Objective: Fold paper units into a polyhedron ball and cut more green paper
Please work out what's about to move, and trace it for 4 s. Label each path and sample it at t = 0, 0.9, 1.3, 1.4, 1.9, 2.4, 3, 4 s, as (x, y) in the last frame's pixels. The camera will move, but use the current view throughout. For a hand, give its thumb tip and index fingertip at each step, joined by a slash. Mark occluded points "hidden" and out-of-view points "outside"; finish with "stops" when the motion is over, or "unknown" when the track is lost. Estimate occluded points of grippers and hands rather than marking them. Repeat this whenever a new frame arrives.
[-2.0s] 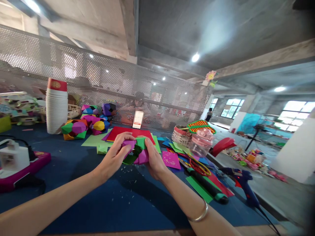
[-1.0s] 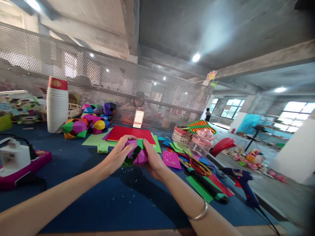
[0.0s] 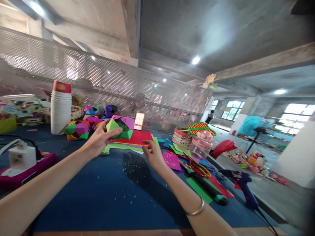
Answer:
green and purple paper polyhedron ball: (121, 128) (120, 134) (126, 139) (127, 140) (130, 142) (132, 150) (134, 151) (136, 153)
light green folded paper unit: (105, 150) (136, 141) (145, 146) (143, 147) (148, 147) (145, 147) (143, 146) (146, 143)
left hand: (123, 129)/(117, 121) (123, 133)/(115, 121) (132, 145)/(126, 126) (133, 147)/(124, 127) (131, 139)/(127, 135) (133, 147)/(128, 139) (134, 149)/(130, 144) (135, 155)/(140, 142)
right hand: (142, 145)/(141, 143) (142, 138)/(143, 139) (148, 138)/(147, 138) (146, 139)/(144, 139) (151, 139)/(151, 139) (149, 140)/(150, 141) (145, 142)/(146, 142) (149, 140)/(146, 134)

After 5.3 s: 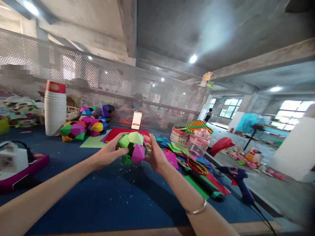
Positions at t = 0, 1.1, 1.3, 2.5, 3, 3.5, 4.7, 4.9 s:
green and purple paper polyhedron ball: (132, 148) (132, 151) (132, 153) (136, 154) (135, 154) (136, 154) (135, 149) (136, 149)
light green folded paper unit: (136, 138) (129, 144) (129, 146) (130, 147) (130, 147) (131, 146) hidden hidden
left hand: (131, 148)/(132, 136) (134, 148)/(134, 138) (134, 149)/(134, 140) (134, 148)/(135, 142) (134, 149)/(135, 142) (131, 144)/(136, 142) (126, 137)/(132, 140) (133, 144)/(132, 134)
right hand: (152, 133)/(141, 135) (138, 144)/(137, 136) (139, 142)/(136, 139) (145, 138)/(138, 138) (145, 138)/(137, 140) (143, 139)/(136, 139) (142, 141)/(140, 136) (146, 138)/(141, 136)

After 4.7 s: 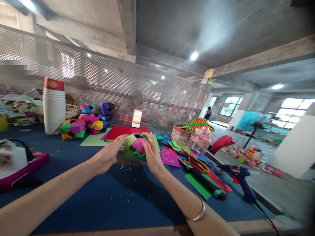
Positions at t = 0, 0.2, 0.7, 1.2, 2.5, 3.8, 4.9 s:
left hand: (127, 135)/(133, 138) (134, 142)/(133, 132) (135, 147)/(135, 141) (135, 147)/(136, 140) (137, 147)/(139, 139) (141, 156)/(139, 133) (139, 153)/(138, 141)

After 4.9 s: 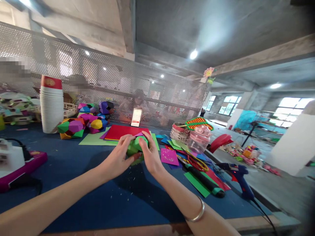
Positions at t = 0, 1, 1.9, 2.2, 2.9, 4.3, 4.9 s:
left hand: (138, 152)/(138, 140) (138, 151)/(138, 138) (137, 140)/(134, 137) (136, 137)/(136, 143) (132, 138)/(133, 134) (132, 137)/(134, 132) (131, 140)/(133, 141)
right hand: (140, 139)/(141, 133) (145, 137)/(143, 131) (149, 132)/(143, 129) (143, 136)/(139, 128) (144, 138)/(142, 134) (142, 138)/(141, 132) (136, 142)/(138, 138)

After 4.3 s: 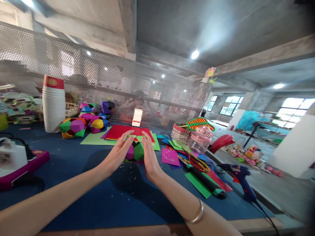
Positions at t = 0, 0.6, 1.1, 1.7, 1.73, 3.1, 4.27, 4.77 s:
left hand: (133, 137)/(135, 132) (132, 140)/(134, 141) (138, 139)/(138, 133) (132, 132)/(136, 141) (132, 132)/(136, 141) (131, 132)/(132, 135) (132, 139)/(132, 142) (133, 134)/(135, 135)
right hand: (143, 138)/(142, 132) (137, 142)/(139, 138) (144, 133)/(134, 140) (134, 142)/(137, 135) (134, 143)/(137, 135) unknown

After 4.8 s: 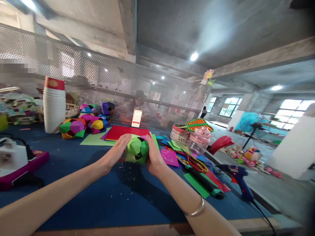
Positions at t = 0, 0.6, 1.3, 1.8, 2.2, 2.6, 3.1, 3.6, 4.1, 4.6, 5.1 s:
green and purple paper polyhedron ball: (136, 149) (133, 149) (131, 153) (135, 152) (132, 150) (132, 151) (131, 152) (134, 151) (131, 152) (129, 154) (132, 149)
left hand: (132, 134)/(134, 136) (134, 134)/(136, 141) (133, 138)/(132, 145) (138, 142)/(136, 134) (135, 136)/(134, 139) (130, 137)/(133, 141) (130, 140)/(132, 143) (136, 139)/(136, 133) (133, 137)/(133, 142) (133, 141)/(132, 142) (137, 141)/(136, 141)

